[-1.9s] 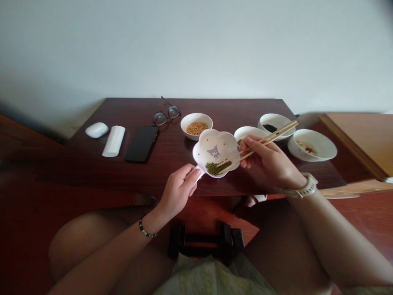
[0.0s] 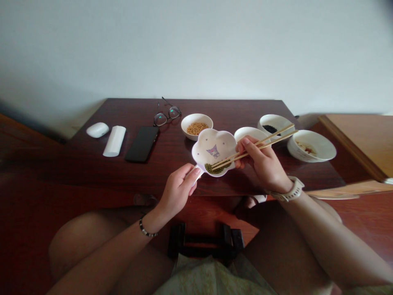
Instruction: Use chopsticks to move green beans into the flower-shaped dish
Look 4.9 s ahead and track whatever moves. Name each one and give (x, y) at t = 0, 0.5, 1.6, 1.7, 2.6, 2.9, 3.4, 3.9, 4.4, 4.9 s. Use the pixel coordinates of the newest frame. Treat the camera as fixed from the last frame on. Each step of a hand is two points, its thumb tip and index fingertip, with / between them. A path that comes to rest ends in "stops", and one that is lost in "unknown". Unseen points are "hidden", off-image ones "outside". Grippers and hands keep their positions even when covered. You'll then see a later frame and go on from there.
pair of wooden chopsticks: (254, 148) (311, 126) (260, 143) (261, 143) (258, 146) (260, 144) (260, 144) (258, 145) (257, 146) (259, 144)
right hand: (244, 138)/(240, 153) (296, 114)/(290, 128) (246, 135)/(246, 150) (247, 135)/(247, 149) (243, 138)/(242, 153) (247, 136)/(246, 151) (246, 136)/(245, 152) (244, 137)/(243, 152) (244, 138)/(242, 153) (247, 136)/(245, 152)

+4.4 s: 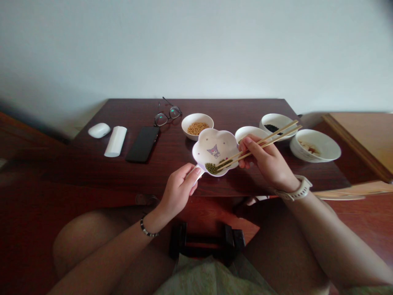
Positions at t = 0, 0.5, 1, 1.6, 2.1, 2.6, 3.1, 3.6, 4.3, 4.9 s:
pair of wooden chopsticks: (259, 147) (261, 145) (303, 129) (270, 143) (258, 145) (257, 146) (252, 148) (255, 147) (254, 148) (251, 148)
right hand: (245, 138)/(243, 153) (248, 136)/(246, 152) (291, 117)/(286, 132) (253, 137)/(250, 150) (244, 136)/(242, 152) (242, 138)/(241, 153) (240, 141)/(239, 153) (243, 138)/(241, 152) (242, 139)/(240, 153) (239, 141)/(235, 155)

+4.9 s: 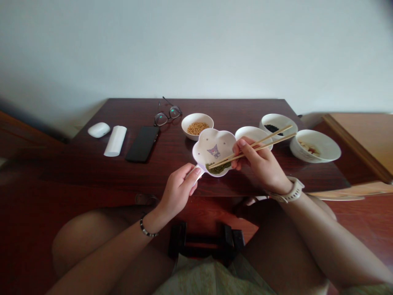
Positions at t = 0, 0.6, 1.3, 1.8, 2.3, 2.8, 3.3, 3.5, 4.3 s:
pair of wooden chopsticks: (252, 148) (251, 149) (251, 150) (255, 147) (277, 140) (258, 149) (255, 153) (251, 152) (317, 130)
right hand: (240, 140)/(235, 155) (238, 141)/(234, 154) (237, 143)/(235, 156) (243, 139)/(238, 153) (264, 130)/(256, 147) (247, 139)/(240, 153) (245, 142)/(244, 154) (241, 140)/(240, 153) (306, 114)/(298, 129)

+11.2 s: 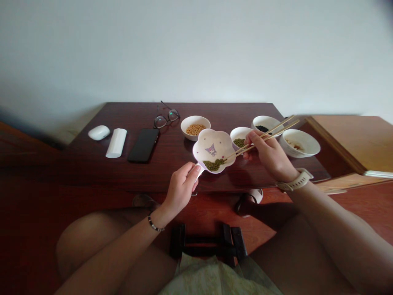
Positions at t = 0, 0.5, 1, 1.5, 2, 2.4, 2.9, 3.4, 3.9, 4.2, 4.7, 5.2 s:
pair of wooden chopsticks: (261, 139) (262, 139) (259, 140) (259, 140) (257, 142) (259, 140) (250, 146) (252, 144) (250, 144) (250, 143) (247, 144) (251, 143)
right hand: (249, 131)/(248, 145) (251, 131)/(250, 143) (248, 130)/(247, 144) (246, 133)/(246, 145) (247, 132)/(246, 145) (248, 133)/(246, 144) (240, 135)/(240, 149) (243, 134)/(241, 146) (240, 134)/(240, 148) stops

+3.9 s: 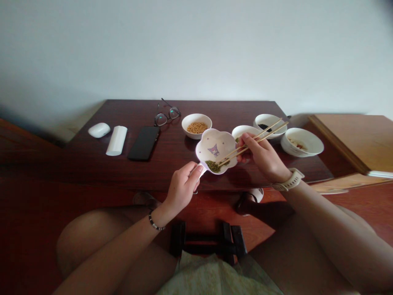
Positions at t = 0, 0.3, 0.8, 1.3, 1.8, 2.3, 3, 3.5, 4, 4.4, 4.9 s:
pair of wooden chopsticks: (252, 143) (252, 142) (250, 142) (253, 142) (251, 142) (266, 137) (249, 142) (251, 134) (245, 138) (249, 138) (244, 141)
right hand: (243, 132)/(242, 146) (243, 133)/(241, 145) (241, 131)/(239, 146) (241, 131)/(240, 144) (244, 132)/(240, 146) (255, 125)/(253, 141) (240, 132)/(236, 146) (238, 129)/(233, 142) (235, 131)/(232, 145) (239, 130)/(236, 142) (233, 133)/(230, 145)

